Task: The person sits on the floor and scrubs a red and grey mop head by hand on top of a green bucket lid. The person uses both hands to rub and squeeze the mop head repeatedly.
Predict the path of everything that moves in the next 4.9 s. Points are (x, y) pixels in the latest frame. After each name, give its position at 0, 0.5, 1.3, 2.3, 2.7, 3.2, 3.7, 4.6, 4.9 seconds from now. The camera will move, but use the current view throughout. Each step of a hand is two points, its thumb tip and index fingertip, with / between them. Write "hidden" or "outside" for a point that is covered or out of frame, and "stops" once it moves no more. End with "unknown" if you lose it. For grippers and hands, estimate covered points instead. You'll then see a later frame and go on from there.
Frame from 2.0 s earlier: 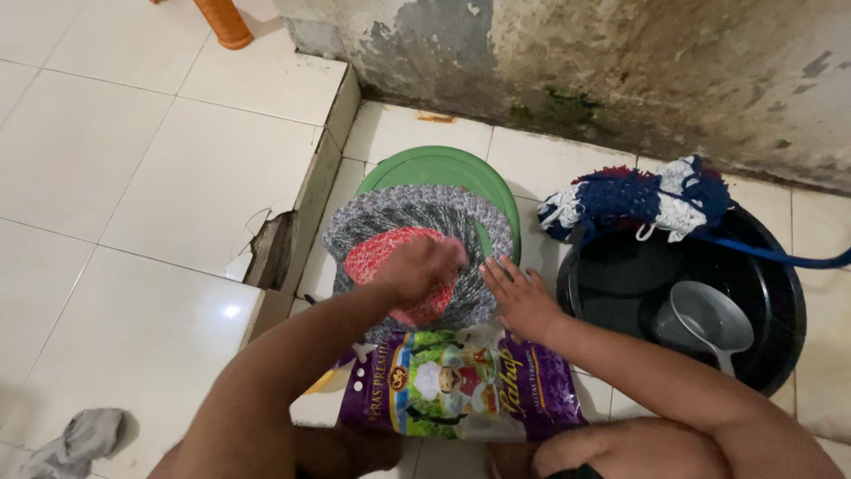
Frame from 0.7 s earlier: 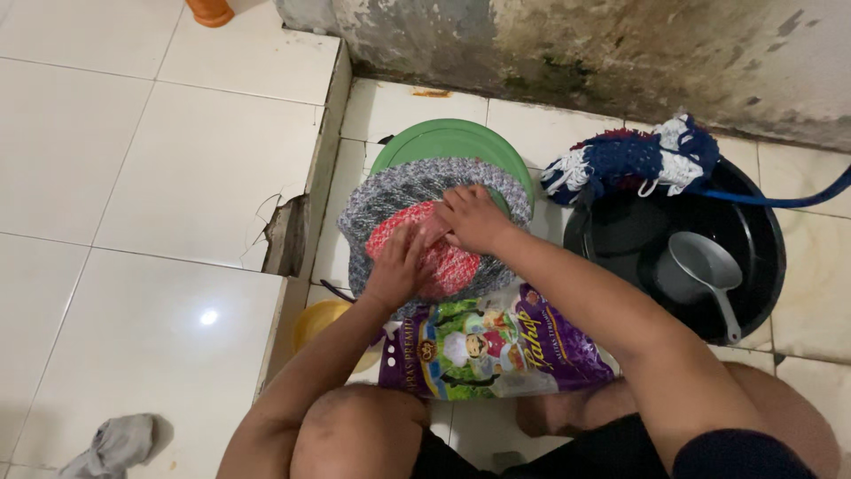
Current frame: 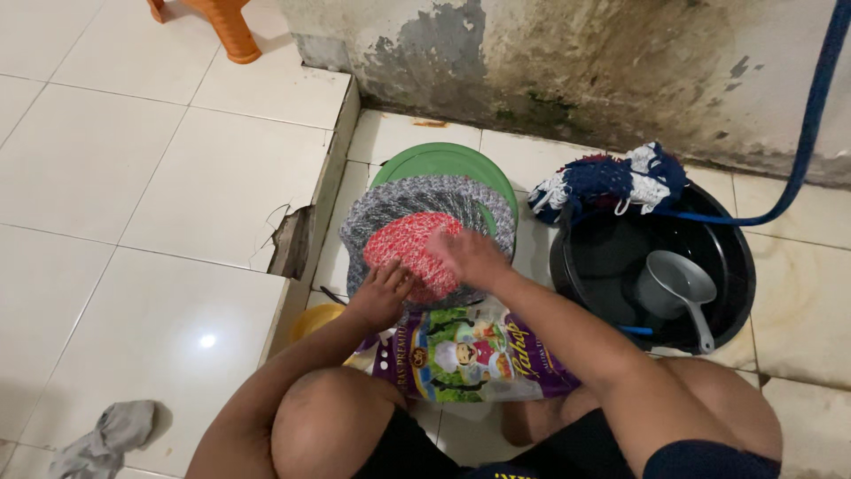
pink scrub brush: (443, 243) (437, 226) (395, 234) (410, 249) (444, 222) (440, 225) (427, 226) (433, 197) (424, 201)
right hand: (445, 262)/(441, 229) (439, 241)/(422, 224) (399, 242)/(384, 232) (418, 257)/(401, 249) (454, 239)/(438, 228) (443, 237)/(439, 229) (432, 241)/(415, 232) (433, 208)/(437, 206) (430, 217)/(418, 206)

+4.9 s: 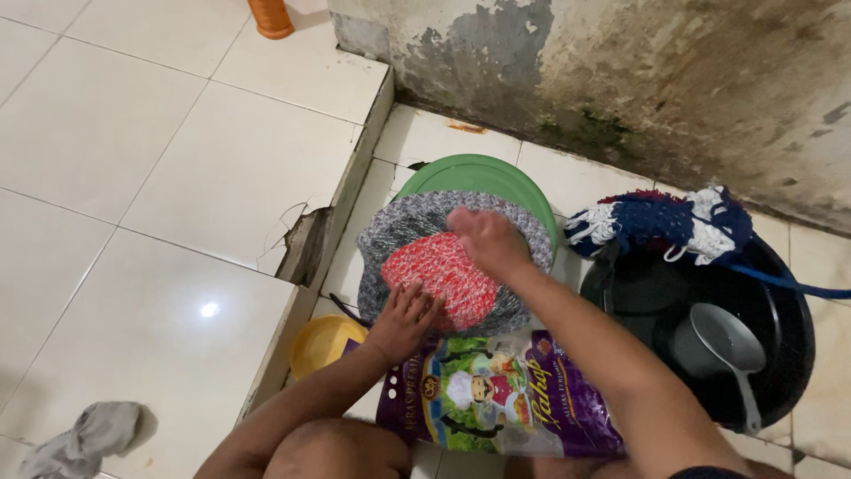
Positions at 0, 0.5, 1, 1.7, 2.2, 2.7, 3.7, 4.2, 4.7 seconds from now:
pink scrub brush: (463, 221) (463, 200) (477, 189) (455, 252) (460, 286) (451, 276) (425, 266) (414, 252) (424, 268)
right hand: (467, 239)/(455, 225) (462, 216)/(456, 201) (466, 209)/(457, 191) (457, 262)/(454, 265) (469, 299)/(454, 279) (456, 290)/(440, 275) (436, 267)/(422, 253) (416, 271)/(396, 255) (426, 275)/(418, 253)

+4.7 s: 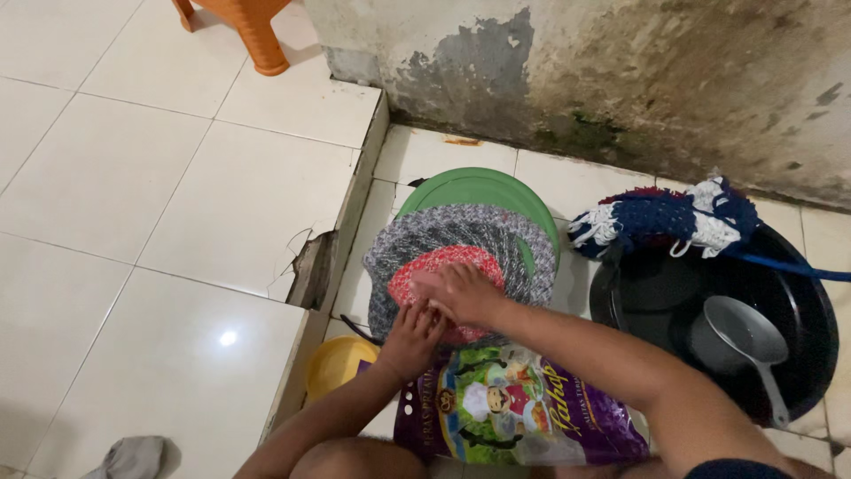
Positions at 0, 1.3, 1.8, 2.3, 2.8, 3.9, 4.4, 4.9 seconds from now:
pink scrub brush: (427, 283) (525, 243) (520, 230) (499, 214) (490, 200) (465, 258) (473, 276) (491, 243)
right hand: (430, 291)/(420, 270) (521, 261)/(523, 244) (508, 239)/(520, 231) (490, 222)/(489, 212) (483, 207)/(491, 208) (465, 274)/(470, 264) (475, 292)/(463, 277) (493, 259)/(482, 246)

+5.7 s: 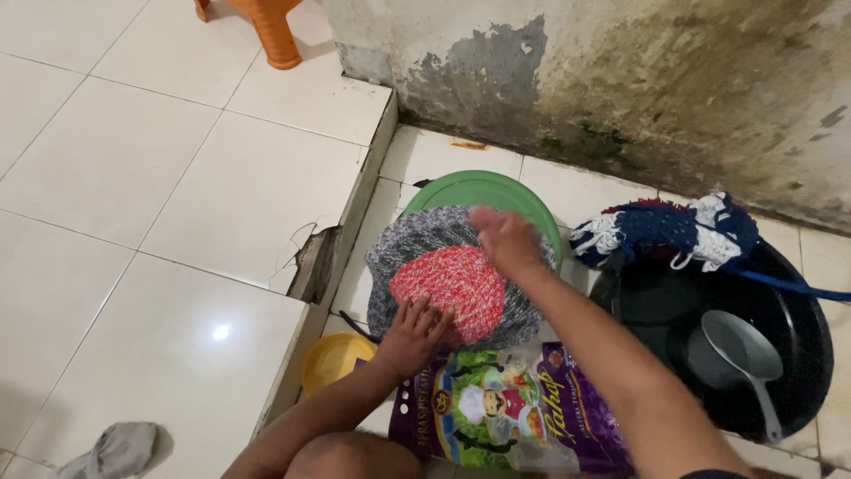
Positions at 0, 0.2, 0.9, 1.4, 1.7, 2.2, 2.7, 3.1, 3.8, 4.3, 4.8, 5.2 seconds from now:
pink scrub brush: (484, 218) (447, 232) (439, 235) (480, 275) (480, 278) (491, 255) (479, 236) (496, 205) (435, 286) (466, 279) (468, 256) (508, 215)
right hand: (481, 231)/(479, 216) (452, 247)/(450, 233) (445, 249)/(432, 239) (481, 290)/(462, 278) (476, 291)/(493, 274) (491, 260)/(493, 279) (480, 247)/(478, 242) (480, 211)/(486, 200) (441, 306)/(421, 284) (474, 300)/(456, 274) (475, 276)/(460, 255) (507, 239)/(494, 219)

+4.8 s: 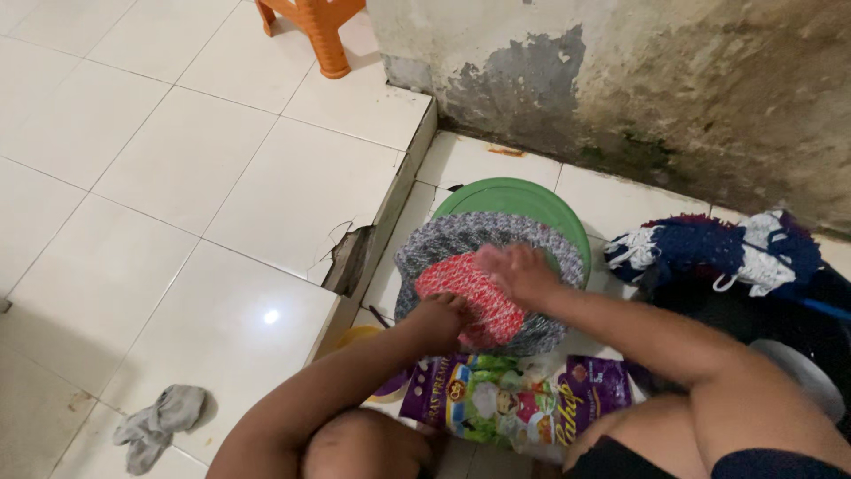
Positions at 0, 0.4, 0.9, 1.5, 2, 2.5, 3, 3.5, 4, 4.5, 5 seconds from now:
pink scrub brush: (491, 259) (533, 220) (527, 221) (522, 240) (527, 241) (525, 242) (526, 240) (521, 251) (525, 235) (514, 223) (504, 213)
left hand: (458, 346)/(472, 321) (460, 336)/(468, 317) (452, 337)/(464, 316) (451, 332)/(464, 311) (442, 336)/(465, 313) (442, 349)/(467, 310) (441, 345)/(467, 312) (447, 335)/(461, 319) (445, 355)/(464, 314) stops
right hand: (495, 280)/(482, 258) (530, 245)/(518, 224) (527, 242)/(512, 218) (523, 260)/(507, 243) (526, 262)/(513, 245) (525, 266)/(514, 246) (527, 266)/(519, 242) (523, 273)/(509, 250) (524, 261)/(512, 240) (516, 243)/(504, 226) (503, 230)/(494, 211)

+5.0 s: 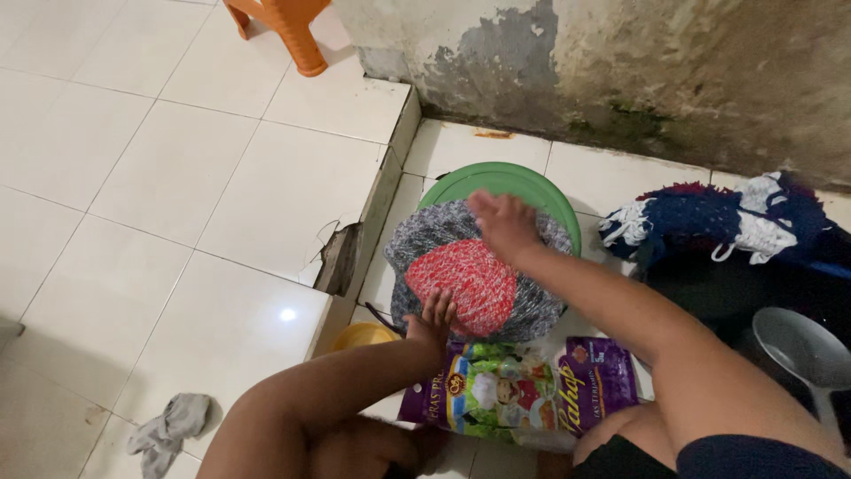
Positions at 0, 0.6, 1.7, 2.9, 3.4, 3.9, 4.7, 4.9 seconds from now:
pink scrub brush: (480, 204) (469, 277) (469, 312) (478, 212) (469, 205) (521, 227) (475, 295) (507, 245)
left hand: (437, 351)/(453, 301) (424, 373)/(450, 308) (425, 367)/(446, 305) (437, 362)/(451, 299) (436, 366)/(452, 297) (444, 346)/(460, 297) stops
right hand: (480, 221)/(470, 202) (474, 287)/(468, 289) (481, 322)/(455, 311) (485, 230)/(471, 214) (473, 228)/(459, 212) (523, 253)/(511, 228) (485, 309)/(464, 290) (510, 263)/(507, 244)

